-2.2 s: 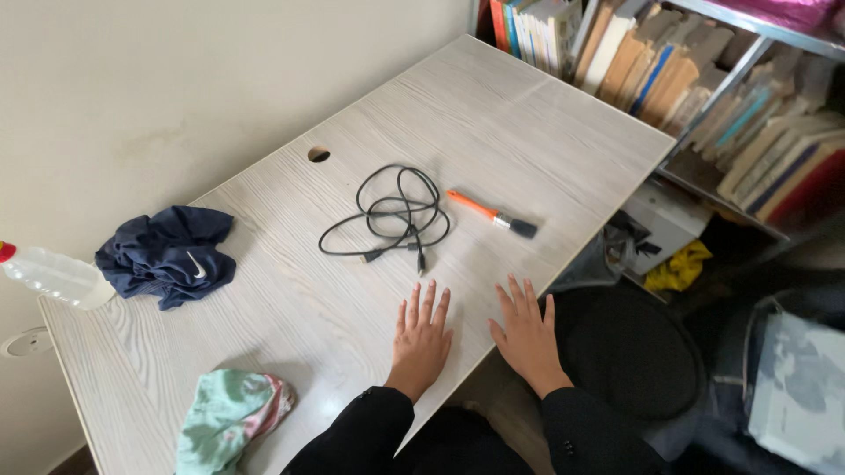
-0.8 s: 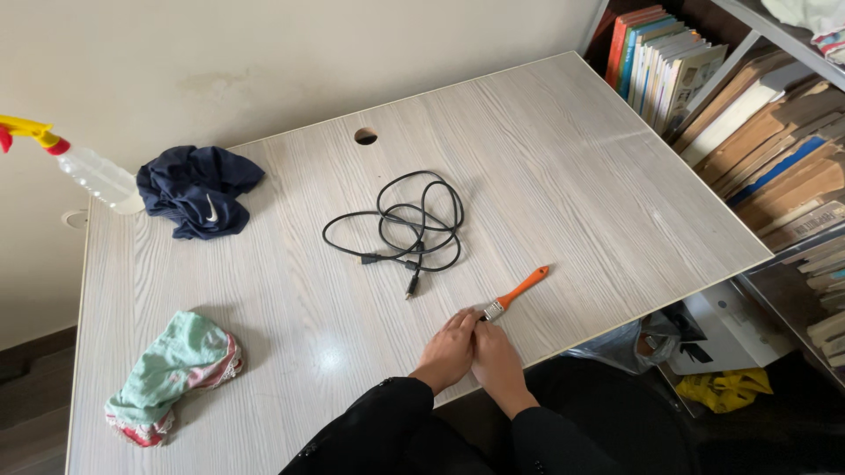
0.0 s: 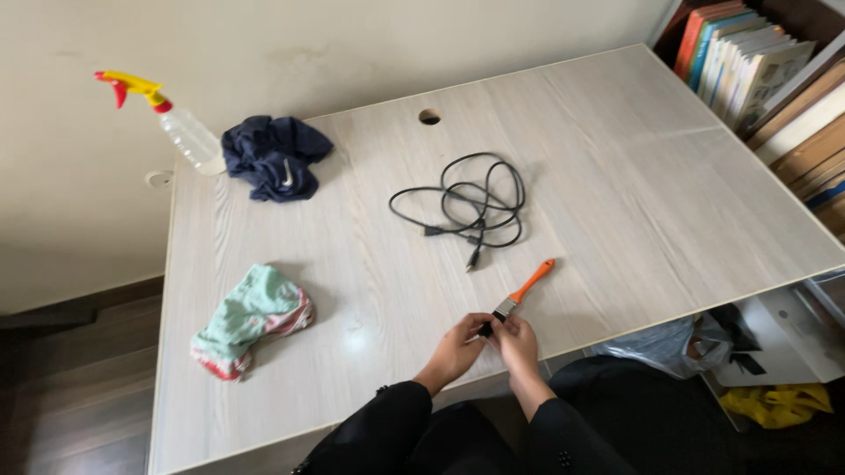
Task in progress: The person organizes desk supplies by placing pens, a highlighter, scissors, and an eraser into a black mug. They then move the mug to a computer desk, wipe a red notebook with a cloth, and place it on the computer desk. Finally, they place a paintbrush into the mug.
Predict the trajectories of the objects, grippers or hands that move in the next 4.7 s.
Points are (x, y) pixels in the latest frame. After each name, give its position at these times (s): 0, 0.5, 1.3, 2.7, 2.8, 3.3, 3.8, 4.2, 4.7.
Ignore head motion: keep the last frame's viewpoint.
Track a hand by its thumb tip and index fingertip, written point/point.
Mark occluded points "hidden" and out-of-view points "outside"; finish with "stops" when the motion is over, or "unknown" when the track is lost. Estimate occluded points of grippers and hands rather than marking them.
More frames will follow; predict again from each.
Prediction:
paintbrush with orange handle: (515, 298) (381, 364) outside outside outside outside outside outside outside
left hand: (481, 340)/(489, 319) (361, 392)/(357, 378) outside outside outside outside outside outside outside
right hand: (496, 320)/(501, 316) (371, 397)/(377, 383) outside outside outside outside outside outside outside

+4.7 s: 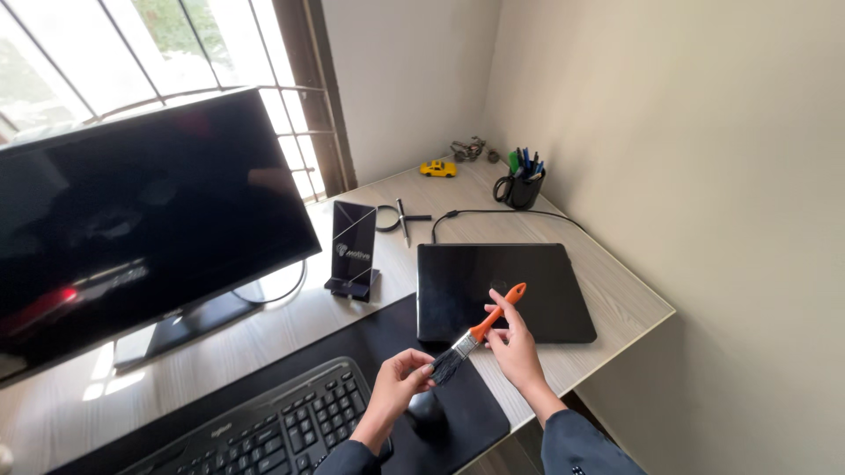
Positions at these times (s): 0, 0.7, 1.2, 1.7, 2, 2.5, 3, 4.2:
paintbrush with orange handle: (479, 331) (540, 227) (559, 151) (547, 139) (545, 146) (536, 160) (530, 168) (535, 155)
left hand: (430, 366)/(436, 365) (536, 232)/(536, 235) (564, 140)/(557, 128) (560, 134)/(550, 108) (553, 148)/(552, 115) (540, 148)/(545, 123) (532, 162)/(536, 129) (524, 235)/(527, 199)
right hand: (488, 331)/(494, 292) (551, 240)/(544, 217) (576, 141)/(574, 131) (562, 124)/(562, 116) (556, 130)/(556, 126) (550, 135)/(553, 134) (543, 153)/(547, 149) (557, 212)/(564, 192)

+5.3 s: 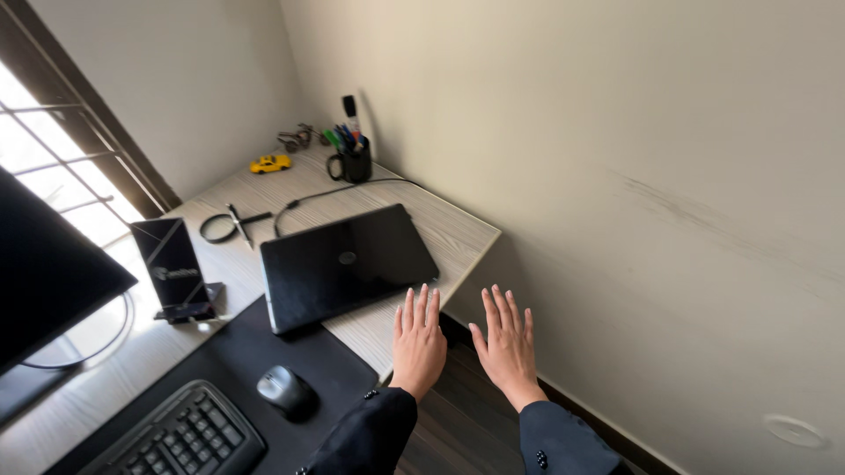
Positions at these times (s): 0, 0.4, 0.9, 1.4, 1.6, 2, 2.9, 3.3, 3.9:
left hand: (438, 334)/(432, 291) (541, 413)/(540, 369) outside outside outside outside unknown
right hand: (473, 325)/(488, 290) (605, 426)/(628, 386) outside outside outside outside unknown

